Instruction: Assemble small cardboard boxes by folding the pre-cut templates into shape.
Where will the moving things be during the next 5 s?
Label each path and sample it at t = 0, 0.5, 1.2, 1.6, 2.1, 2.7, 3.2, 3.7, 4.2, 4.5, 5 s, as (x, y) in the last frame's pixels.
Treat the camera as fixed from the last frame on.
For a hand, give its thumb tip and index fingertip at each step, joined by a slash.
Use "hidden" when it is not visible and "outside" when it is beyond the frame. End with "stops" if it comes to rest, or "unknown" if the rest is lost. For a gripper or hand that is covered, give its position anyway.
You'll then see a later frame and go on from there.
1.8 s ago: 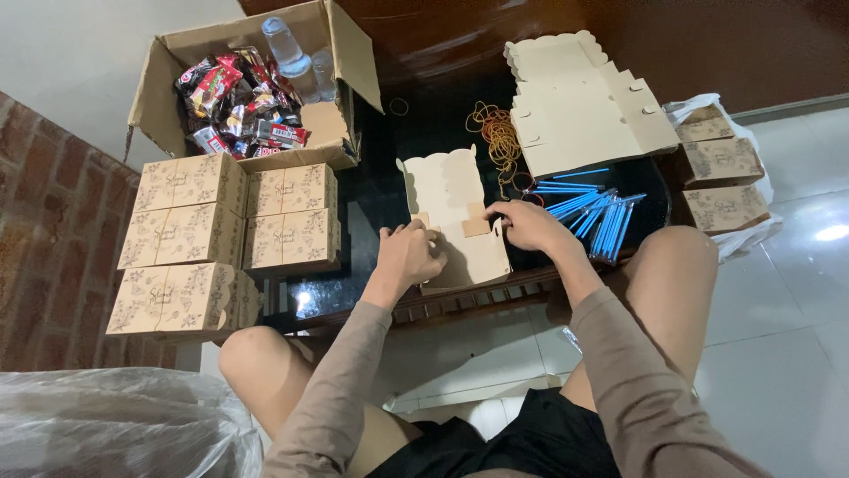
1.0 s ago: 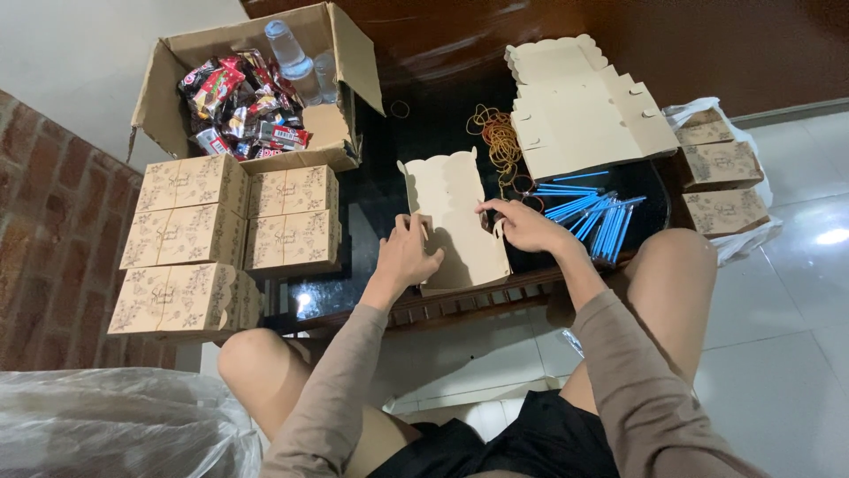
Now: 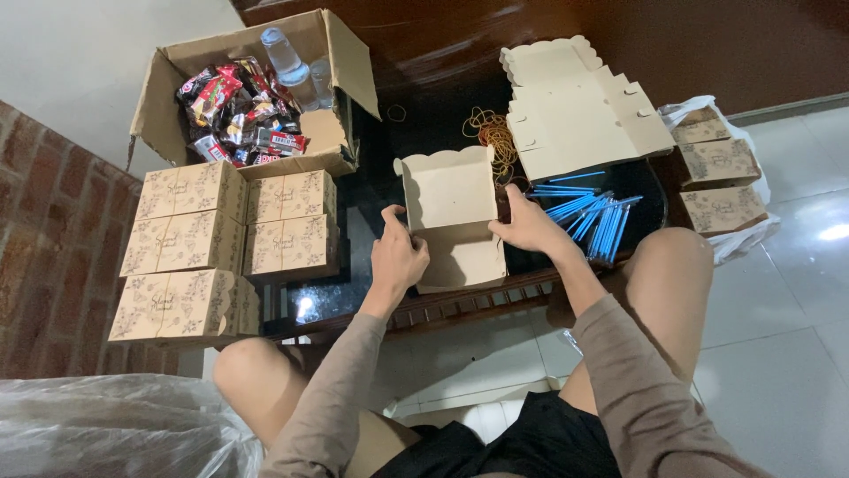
partly folded kraft cardboard snack box: (452, 222) (452, 221) (411, 226) (409, 226) (408, 226) (408, 226) (406, 226) (411, 226) stops
left hand: (415, 244)/(402, 213) (410, 241)/(399, 212) (451, 241)/(455, 238) (444, 241)/(449, 246) (441, 239)/(447, 242) (440, 238)/(446, 245) (442, 235)/(449, 244) (443, 239)/(450, 248) (442, 242)/(446, 249) (445, 247)/(446, 255) (448, 247)/(454, 249)
right hand: (483, 229)/(501, 192) (488, 230)/(504, 241) (452, 239)/(461, 244) (452, 236)/(456, 248) (455, 237)/(455, 246) (454, 236)/(454, 243) (451, 240)/(456, 250) (450, 244)/(453, 252) (454, 236)/(452, 244) (453, 236)/(451, 246) (450, 239)/(459, 252)

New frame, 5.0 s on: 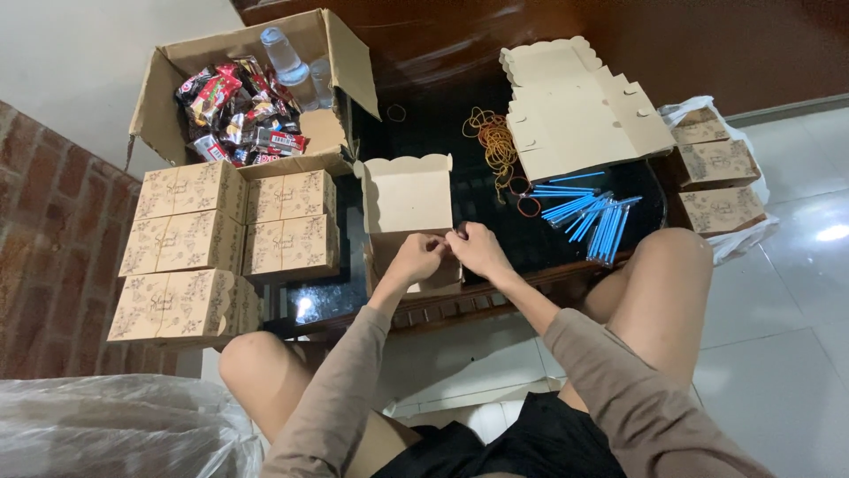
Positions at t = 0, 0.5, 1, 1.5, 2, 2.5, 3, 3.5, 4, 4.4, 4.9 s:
partly folded kraft cardboard snack box: (411, 226) (438, 210) (461, 200) stops
left hand: (446, 246)/(452, 248) (434, 232)/(442, 226) (423, 229)/(414, 223) (436, 229)/(425, 230) (432, 228)/(427, 228) (428, 231)/(423, 226) (425, 236)/(415, 225) (427, 236)/(410, 223) (427, 233)/(413, 222) (427, 236)/(415, 225) (429, 233)/(420, 224)
right hand: (448, 238)/(457, 251) (475, 230)/(481, 235) (501, 215)/(507, 211) (439, 217)/(435, 226) (429, 212)/(436, 233) (434, 236)/(442, 240) (440, 227)/(442, 233) (440, 228)/(442, 236) (436, 230)/(442, 236) (442, 225)/(441, 229) (439, 237)/(443, 235)

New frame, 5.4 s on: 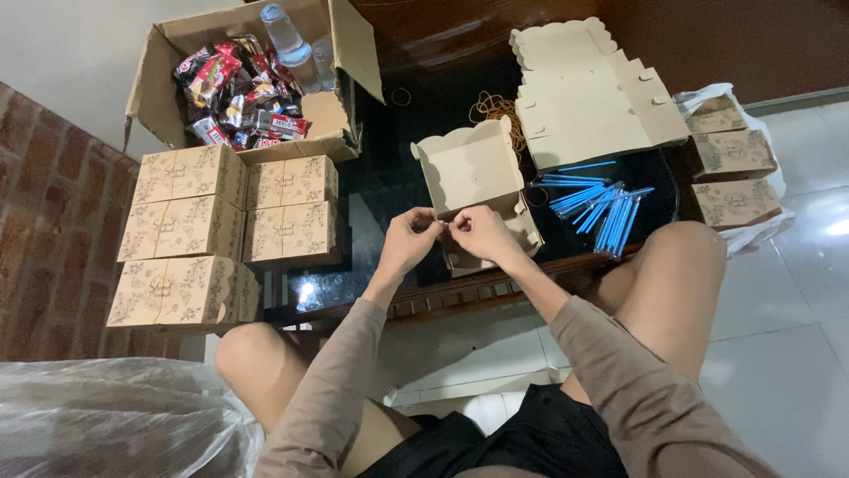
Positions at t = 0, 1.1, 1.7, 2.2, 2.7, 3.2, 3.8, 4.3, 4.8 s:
partly folded kraft cardboard snack box: (475, 198) (464, 209) (465, 229) (453, 225) (422, 241) (452, 232) (461, 221) stops
left hand: (442, 227)/(443, 218) (419, 188)/(407, 167) (399, 207)/(415, 190) (403, 192)/(410, 184) (443, 211)/(450, 207) (418, 197)/(422, 193) (403, 196)/(402, 172) (399, 190)/(394, 169) (398, 196)/(409, 174)
right hand: (448, 233)/(449, 231) (496, 167)/(508, 145) (516, 173)/(496, 169) (495, 174)/(495, 171) (462, 207)/(460, 206) (487, 183)/(483, 185) (510, 168)/(502, 163) (511, 168)/(503, 164) (511, 182)/(497, 166)

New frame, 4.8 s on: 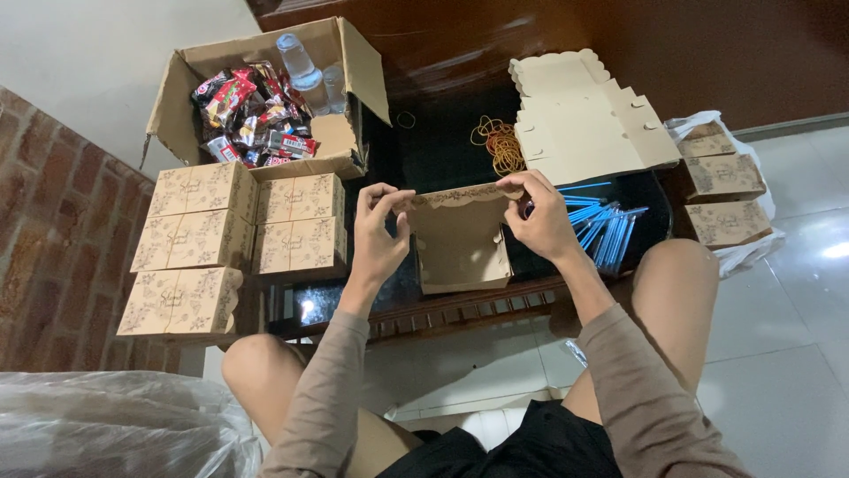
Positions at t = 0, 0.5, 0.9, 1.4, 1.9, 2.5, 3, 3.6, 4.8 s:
partly folded kraft cardboard snack box: (460, 236) (463, 236) (461, 235) (460, 233) (458, 238) (456, 242) (453, 242) (428, 235) (419, 232)
left hand: (402, 213)/(413, 192) (399, 209)/(406, 190) (409, 210)/(405, 203) (405, 208)/(412, 184) (419, 208)/(407, 181) (410, 212)/(411, 203) (401, 212)/(403, 200) (466, 233)/(465, 224) (450, 225)/(445, 227)
right hand: (510, 201)/(496, 186) (506, 185)/(503, 184) (500, 194)/(511, 195) (500, 191)/(499, 176) (494, 192)/(496, 175) (494, 204)/(492, 189) (507, 199)/(511, 199) (456, 231)/(473, 239) (461, 227)/(462, 223)

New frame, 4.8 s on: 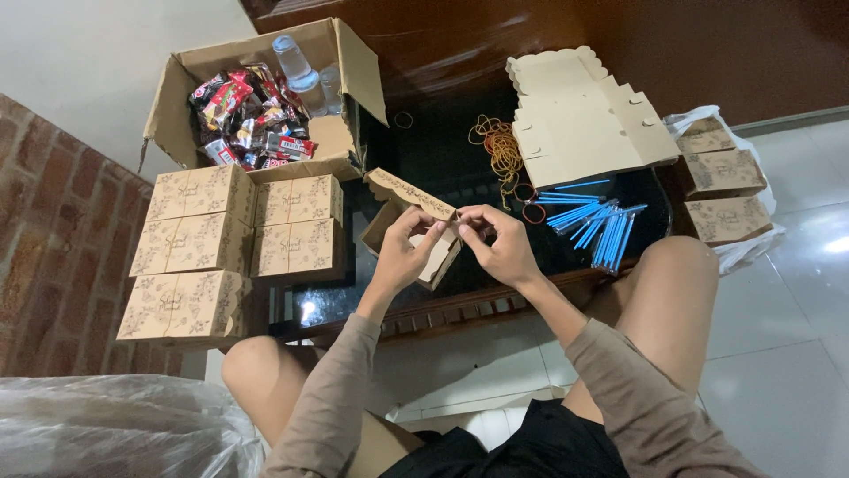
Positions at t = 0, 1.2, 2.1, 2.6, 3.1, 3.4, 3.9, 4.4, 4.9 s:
partly folded kraft cardboard snack box: (415, 231) (413, 232) (412, 234) (412, 233) (405, 234) (406, 235) (405, 241) (419, 243) (433, 251)
right hand: (458, 226)/(458, 222) (458, 228)/(457, 224) (455, 234)/(455, 228) (458, 228)/(449, 216) (458, 233)/(456, 227) (456, 234)/(451, 228) (449, 234)/(447, 218) (464, 222)/(465, 207) (476, 220)/(471, 210)

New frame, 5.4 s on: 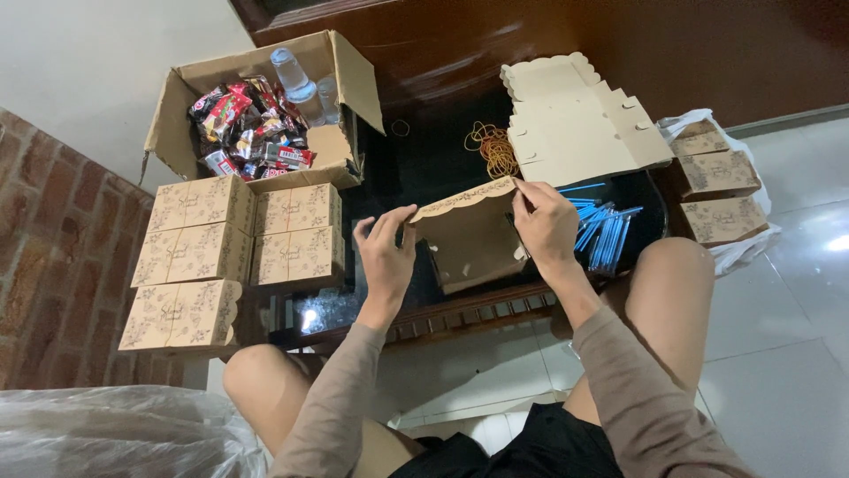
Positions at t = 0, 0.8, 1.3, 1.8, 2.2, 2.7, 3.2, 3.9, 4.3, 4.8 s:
partly folded kraft cardboard snack box: (471, 235) (490, 234) (498, 232) (499, 233) (498, 232) (498, 230) (498, 231) (491, 218) stops
left hand: (408, 225)/(414, 208) (430, 235)/(436, 221) (445, 236)/(446, 209) (450, 241)/(449, 214) (445, 236)/(445, 212) (438, 229)/(441, 227) stops
right hand: (521, 191)/(513, 182) (437, 229)/(456, 226) (449, 223)/(454, 226) (449, 226)/(453, 228) (443, 226)/(454, 236) (449, 229)/(454, 229) (451, 227)/(450, 230) stops

